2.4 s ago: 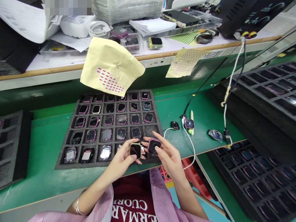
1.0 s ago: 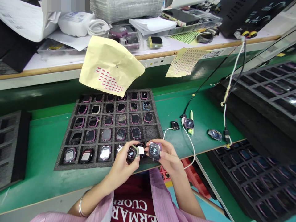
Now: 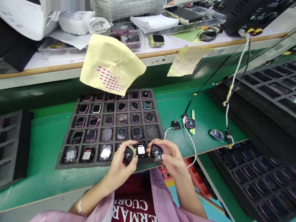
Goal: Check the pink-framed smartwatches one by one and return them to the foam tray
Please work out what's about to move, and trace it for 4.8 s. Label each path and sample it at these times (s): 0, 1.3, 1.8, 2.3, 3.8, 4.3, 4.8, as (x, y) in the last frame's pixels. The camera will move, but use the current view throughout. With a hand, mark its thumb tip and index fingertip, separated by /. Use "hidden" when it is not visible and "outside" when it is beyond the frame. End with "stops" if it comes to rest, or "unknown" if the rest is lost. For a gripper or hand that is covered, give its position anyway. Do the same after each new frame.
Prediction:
green-framed smartwatch: (129, 155) (136, 151) (132, 154) (131, 154) (129, 151) (129, 146) (132, 147)
pink-framed smartwatch: (157, 153) (155, 148) (153, 153) (152, 153) (152, 149) (152, 147) (152, 145)
left hand: (135, 156)/(135, 143) (137, 152)/(139, 140) (137, 156)/(139, 145) (137, 157)/(138, 143) (134, 153)/(135, 141) (136, 150)/(135, 138) (137, 147)/(136, 135)
right hand: (163, 156)/(157, 144) (157, 147)/(155, 133) (156, 154)/(152, 142) (156, 154)/(151, 141) (157, 149)/(151, 139) unknown

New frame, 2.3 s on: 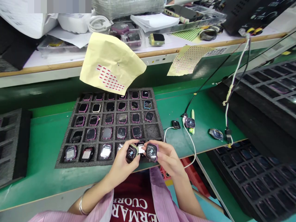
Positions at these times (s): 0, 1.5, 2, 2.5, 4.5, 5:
green-framed smartwatch: (131, 153) (129, 150) (129, 146) (132, 146) (130, 143) (129, 145)
pink-framed smartwatch: (152, 152) (152, 148) (152, 146) (152, 144) hidden (147, 139)
left hand: (137, 156)/(138, 142) (134, 152)/(135, 140) (136, 149)/(135, 137) (137, 146)/(135, 134) (136, 148)/(136, 137) (134, 147)/(134, 133)

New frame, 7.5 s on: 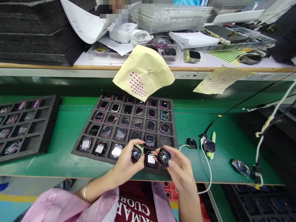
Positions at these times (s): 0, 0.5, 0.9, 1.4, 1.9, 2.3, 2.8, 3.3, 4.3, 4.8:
green-framed smartwatch: (136, 154) (142, 151) (142, 152) (139, 153) (140, 153) (140, 154) (140, 152) (140, 153) (137, 153) (140, 150)
pink-framed smartwatch: (164, 157) (161, 152) (161, 153) (159, 157) (160, 156) (159, 155) (159, 154) (158, 155) (163, 161) (161, 155)
right hand: (169, 159)/(165, 147) (164, 153)/(163, 138) (165, 153)/(164, 139) (163, 158)/(161, 146) (164, 157)/(160, 144) (163, 157)/(160, 145) (163, 156)/(159, 144) (162, 157)/(158, 145) (167, 163)/(164, 150) (163, 155)/(160, 141)

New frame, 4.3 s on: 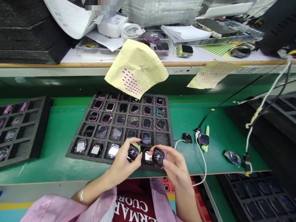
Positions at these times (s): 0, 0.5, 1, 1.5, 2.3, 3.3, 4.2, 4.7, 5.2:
green-framed smartwatch: (134, 151) (136, 148) (139, 150) (136, 150) (135, 151) (135, 152) (134, 151) (131, 158) (129, 155)
pink-framed smartwatch: (159, 157) (158, 152) (156, 150) (154, 150) (153, 152) (151, 152) (153, 152) (159, 160) (160, 160)
left hand: (139, 153)/(139, 141) (140, 151)/(140, 138) (139, 151)/(144, 140) (142, 155)/(142, 142) (140, 155)/(142, 141) (140, 155)/(142, 142) (138, 153)/(140, 142) (141, 156)/(138, 147) (142, 157)/(135, 142)
right hand: (163, 159)/(159, 147) (159, 152)/(155, 137) (159, 150)/(156, 136) (157, 149)/(157, 133) (156, 151)/(153, 141) (155, 153)/(150, 142) (154, 155)/(151, 143) (161, 166)/(153, 149) (164, 166)/(156, 149)

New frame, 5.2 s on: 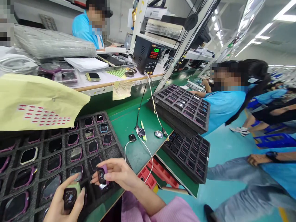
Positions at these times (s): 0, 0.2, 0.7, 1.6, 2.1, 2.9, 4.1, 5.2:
green-framed smartwatch: (71, 197) (80, 182) (79, 180) (80, 185) outside outside (26, 181) (24, 181)
pink-framed smartwatch: (102, 175) (103, 168) (99, 168) (98, 172) (123, 146) (79, 167) (57, 164) (56, 167)
black foam tray of watches: (60, 166) (60, 166) (60, 166) (60, 166) (60, 168) (50, 183) stops
left hand: (88, 185)/(79, 173) (88, 184)/(82, 168) (82, 179)/(84, 166) (86, 183)/(85, 170) outside outside (37, 180)/(37, 161) (36, 179)/(37, 162)
right hand: (105, 178)/(98, 165) (105, 168)/(99, 158) (102, 166)/(97, 153) (100, 171)/(97, 163) (125, 145)/(124, 138) (82, 165)/(76, 154) (58, 161)/(52, 157) (56, 165)/(54, 158)

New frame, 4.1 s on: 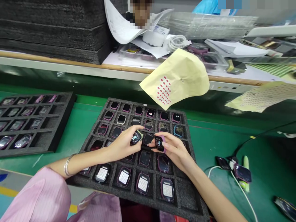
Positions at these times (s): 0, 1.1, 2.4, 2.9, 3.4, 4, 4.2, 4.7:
green-framed smartwatch: (136, 138) (136, 137) (142, 141) (142, 140) (143, 142) (143, 148) (150, 156) (164, 171)
pink-framed smartwatch: (160, 143) (159, 145) (159, 143) (158, 143) (160, 146) (177, 160) (186, 169) (184, 169)
left hand: (141, 142)/(145, 129) (141, 141)/(145, 130) (141, 144)/(146, 134) (141, 144)/(146, 135) (147, 143)/(149, 137) (150, 156)/(150, 142) (155, 171)/(159, 149) outside/(195, 197)
right hand: (162, 142)/(157, 134) (161, 145)/(157, 136) (163, 143)/(158, 131) (161, 144)/(157, 132) (162, 141)/(157, 135) (176, 166)/(173, 144) (183, 173)/(181, 158) outside

